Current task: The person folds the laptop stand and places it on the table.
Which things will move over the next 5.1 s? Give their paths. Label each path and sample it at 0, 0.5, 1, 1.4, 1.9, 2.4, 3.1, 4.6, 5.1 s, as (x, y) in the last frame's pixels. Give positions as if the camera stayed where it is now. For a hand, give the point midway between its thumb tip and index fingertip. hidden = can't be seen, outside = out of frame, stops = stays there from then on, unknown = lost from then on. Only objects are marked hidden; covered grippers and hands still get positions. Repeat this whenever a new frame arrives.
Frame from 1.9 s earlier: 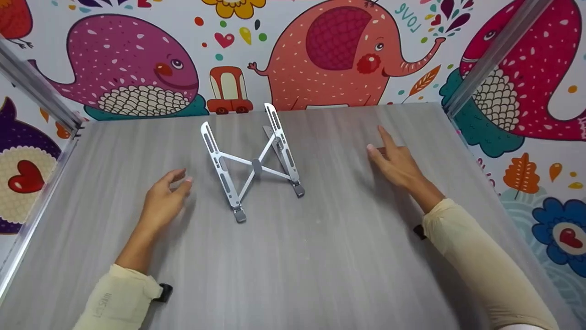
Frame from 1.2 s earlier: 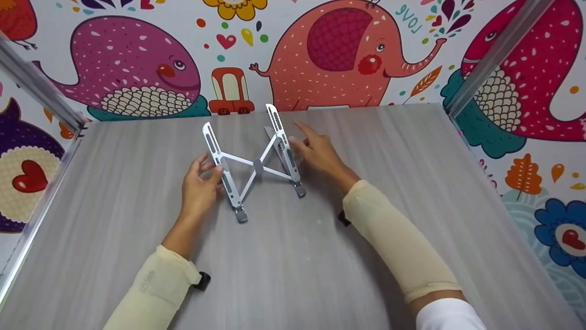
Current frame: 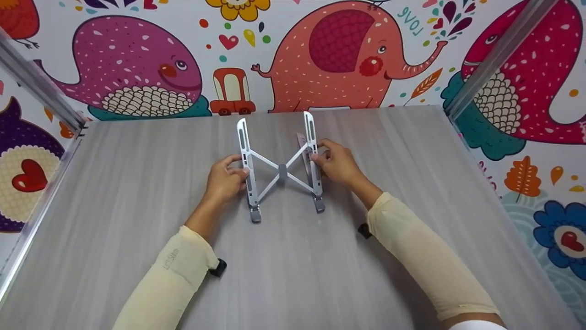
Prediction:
silver folding laptop stand: (283, 171) (305, 174) (306, 176) (306, 176) (306, 176) (305, 174) (303, 172) (299, 168) (301, 167)
left hand: (246, 168) (268, 168) (271, 171) (271, 173) (272, 173) (275, 173) (277, 172) (295, 170) (295, 168)
right hand: (311, 158) (334, 164) (335, 163) (334, 164) (334, 165) (332, 168) (326, 169) (304, 168) (306, 160)

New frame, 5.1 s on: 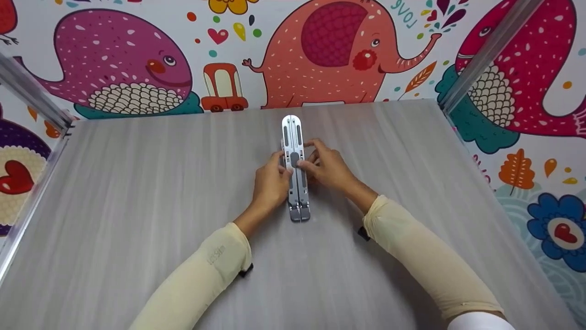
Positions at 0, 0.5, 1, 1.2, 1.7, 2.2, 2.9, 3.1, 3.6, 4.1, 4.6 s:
silver folding laptop stand: (295, 164) (295, 162) (295, 161) (296, 161) (297, 161) (297, 163) (285, 163) stops
left hand: (289, 164) (297, 196) (301, 201) (300, 200) (299, 201) (287, 201) (255, 192) (256, 192) (245, 199) stops
right hand: (300, 157) (288, 131) (284, 134) (285, 134) (289, 135) (302, 136) (310, 144) (309, 143) (316, 135) (305, 161) (305, 160)

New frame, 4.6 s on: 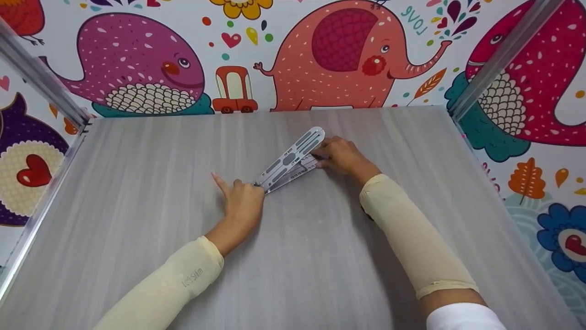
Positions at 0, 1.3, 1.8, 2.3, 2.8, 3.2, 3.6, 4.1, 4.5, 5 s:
silver folding laptop stand: (290, 162) (293, 170) (292, 172) (294, 172) (295, 172) (296, 173) (297, 177) (299, 179) stops
left hand: (254, 200) (243, 175) (250, 167) (264, 169) (283, 168) (283, 169) (285, 172) (292, 169) (297, 169) (300, 170)
right hand: (312, 163) (324, 190) (326, 200) (328, 186) (325, 195) (325, 201) (322, 214) (315, 222) (309, 230) (303, 234)

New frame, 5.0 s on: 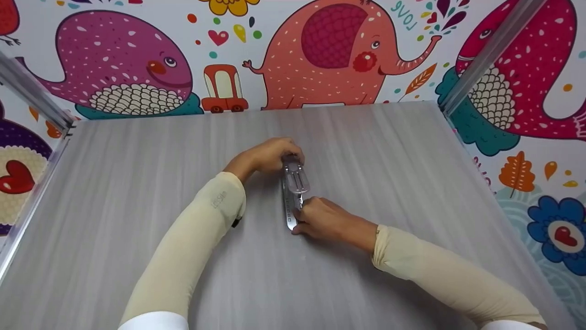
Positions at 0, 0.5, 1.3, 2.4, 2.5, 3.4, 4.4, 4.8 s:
left hand: (293, 170) (292, 170) (271, 180) (276, 179) (275, 176) (287, 172) (291, 197) (295, 220)
right hand: (297, 234) (296, 234) (309, 179) (306, 176) (306, 173) (292, 172) (291, 192) (298, 219)

